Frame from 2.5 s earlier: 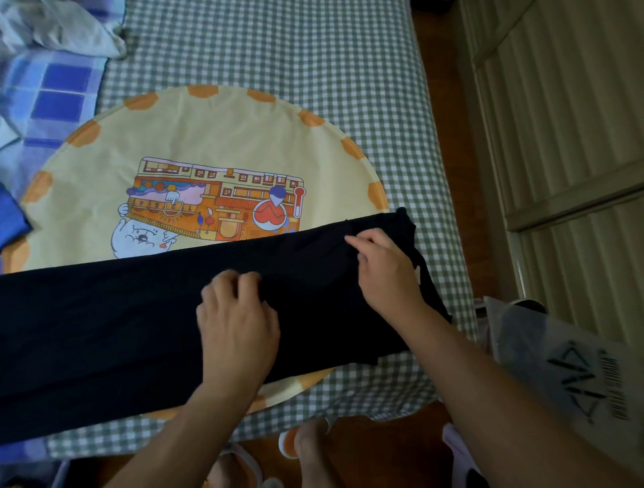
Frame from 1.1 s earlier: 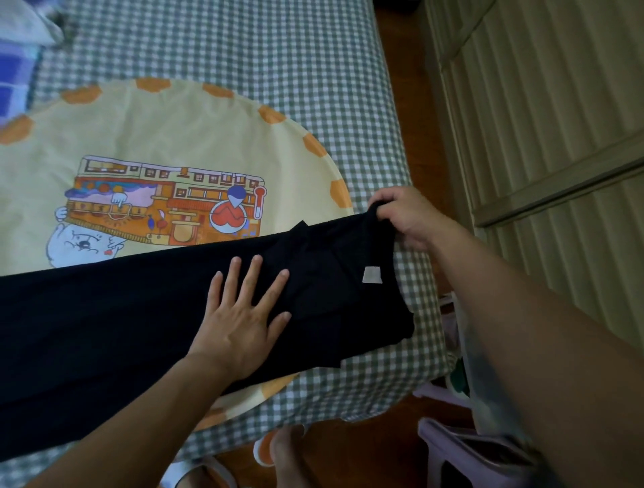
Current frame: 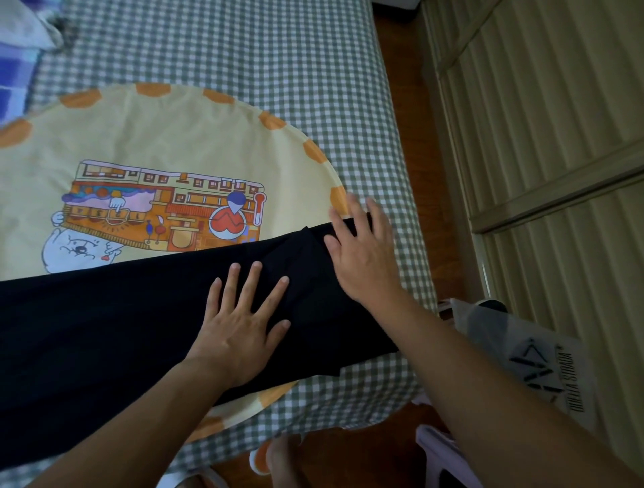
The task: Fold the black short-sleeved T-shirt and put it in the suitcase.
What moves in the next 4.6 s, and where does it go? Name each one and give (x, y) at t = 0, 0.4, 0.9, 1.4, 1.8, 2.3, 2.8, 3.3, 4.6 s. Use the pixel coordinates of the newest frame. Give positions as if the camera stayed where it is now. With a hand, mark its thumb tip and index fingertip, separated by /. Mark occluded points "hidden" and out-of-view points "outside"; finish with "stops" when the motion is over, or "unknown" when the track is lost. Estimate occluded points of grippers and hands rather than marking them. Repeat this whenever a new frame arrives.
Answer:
black short-sleeved T-shirt: (171, 332) (170, 335) (110, 343) (33, 370) (38, 363) (54, 355) (58, 358) (52, 366) (138, 348)
left hand: (287, 319)/(281, 273) (289, 319)/(280, 272) (112, 355)/(138, 333) (134, 375)/(121, 357) (80, 389)/(73, 368) (96, 383)/(84, 329) (43, 379)/(29, 334) outside (80, 348)/(76, 311)
right hand: (335, 233)/(340, 205) (354, 259)/(382, 248) (313, 282)/(321, 255) (174, 298)/(182, 266) (209, 303)/(219, 259) (214, 355)/(224, 303) (110, 324)/(129, 268) (130, 317)/(143, 267) (231, 320)/(238, 297)

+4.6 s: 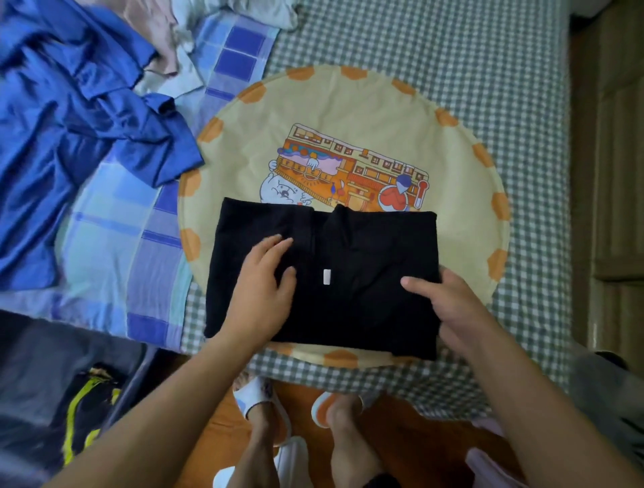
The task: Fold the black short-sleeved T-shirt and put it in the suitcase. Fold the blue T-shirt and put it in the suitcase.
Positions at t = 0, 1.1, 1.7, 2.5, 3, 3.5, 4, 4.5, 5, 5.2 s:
black short-sleeved T-shirt: (324, 280) (252, 272) (258, 282) (47, 453) (89, 348) (103, 343) stops
blue T-shirt with yellow lettering: (65, 121) (65, 121) (65, 121) (65, 121) (65, 121) (65, 121) (65, 121) (65, 121) (65, 121) (69, 108)
left hand: (290, 266)/(288, 239) (265, 297)/(247, 258) (238, 304)/(247, 314) outside (53, 342)/(55, 339) (79, 350)/(75, 342) (72, 362)/(71, 344) outside outside outside
right hand: (399, 281)/(402, 265) (247, 225)/(247, 188) (252, 242)/(254, 199) (80, 441)/(95, 431) (116, 356)/(124, 354) (97, 371)/(91, 343) (120, 374)/(113, 350) outside (42, 265)/(28, 254) outside

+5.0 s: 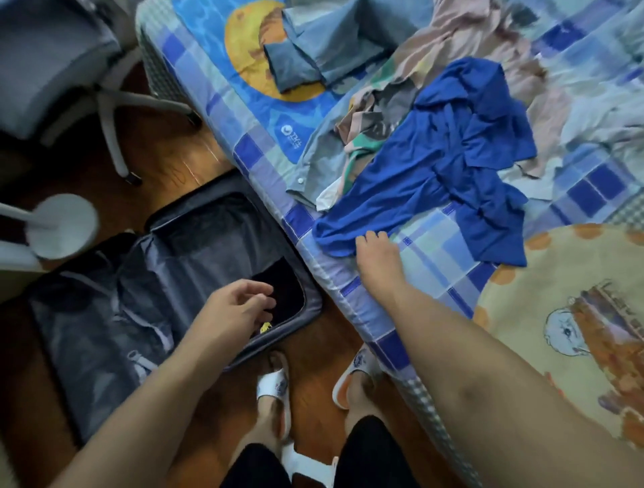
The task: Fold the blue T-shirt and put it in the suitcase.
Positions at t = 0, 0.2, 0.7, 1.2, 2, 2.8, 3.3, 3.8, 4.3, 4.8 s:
blue T-shirt with yellow lettering: (443, 161) (446, 160) outside outside outside outside outside outside outside outside
left hand: (260, 298)/(274, 294) (290, 309)/(304, 306) outside unknown
right hand: (372, 262)/(365, 246) (397, 243)/(395, 247) unknown

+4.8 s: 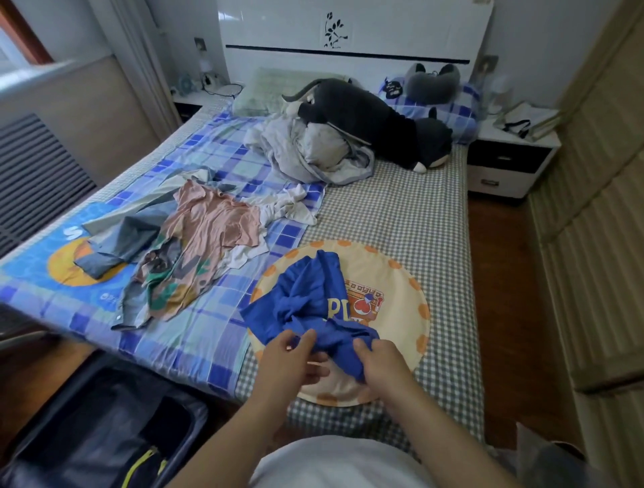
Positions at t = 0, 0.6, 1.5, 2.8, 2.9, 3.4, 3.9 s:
blue T-shirt with yellow lettering: (310, 314) (316, 367) (327, 17) (311, 300) (309, 301) (306, 302) (300, 323)
left hand: (313, 332)/(313, 348) (187, 424)/(198, 417) outside (183, 352)/(181, 352) (179, 353)/(180, 354) (176, 352)/(165, 352) (178, 352)/(172, 348)
right hand: (357, 337)/(350, 349) (442, 418)/(435, 422) outside (398, 390)/(405, 395) (398, 387)/(407, 389) (409, 389)/(406, 391) (401, 382)/(401, 387)

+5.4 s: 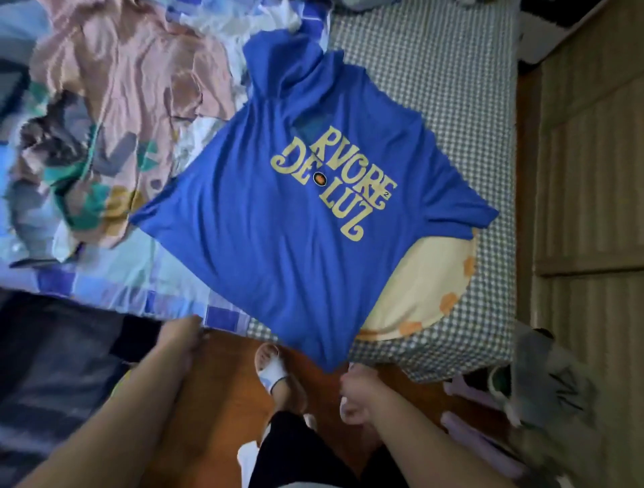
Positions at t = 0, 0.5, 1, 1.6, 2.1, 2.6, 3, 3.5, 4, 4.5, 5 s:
blue T-shirt with yellow lettering: (302, 196) (305, 194) (316, 207) (311, 207) (321, 223) (326, 221) (342, 223) (341, 222) (349, 221) (339, 220) (336, 218)
left hand: (202, 321)/(206, 321) (326, 346)/(318, 346) (319, 354)/(315, 353) (331, 371)/(338, 364) (338, 402)/(336, 393) (465, 273)/(466, 278) (474, 263)/(475, 273) (493, 294)/(489, 290) (484, 313)/(484, 304) (481, 314)/(478, 305) (484, 281)/(470, 274)
right hand: (344, 379)/(339, 381) (486, 235)/(484, 230) (505, 204)/(505, 200) (473, 222)/(469, 220) (516, 259)/(518, 253) (492, 228)/(492, 230) (493, 232)/(500, 235) (510, 251)/(512, 247) (514, 229)/(500, 223) (472, 201)/(480, 206) (456, 163)/(446, 150)

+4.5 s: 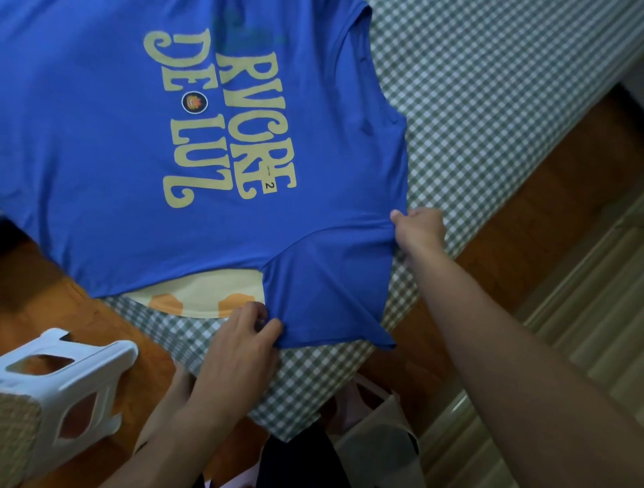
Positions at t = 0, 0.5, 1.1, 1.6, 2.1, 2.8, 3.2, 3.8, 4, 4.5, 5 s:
blue T-shirt with yellow lettering: (181, 116) (184, 112) (198, 111) (186, 115) (177, 107) (178, 113) (175, 120) (206, 178) (191, 185) (181, 135) (209, 150)
left hand: (268, 352)/(269, 338) (285, 307)/(283, 289) (321, 294)/(334, 257) (270, 330)/(298, 300) (257, 227)/(255, 243) (142, 275)/(143, 288) (64, 284)/(73, 268) (63, 382)/(29, 361) (16, 395)/outside outside (272, 238)/(266, 199)
right hand: (394, 211)/(398, 223) (397, 139)/(398, 116) (394, 113)/(408, 98) (376, 294)/(349, 265) (371, 208)/(377, 216) (378, 243)/(374, 256) (365, 222)/(371, 220) (421, 289)/(426, 291) (427, 280)/(433, 277) (420, 113)/(415, 125) (418, 183)/(421, 178)

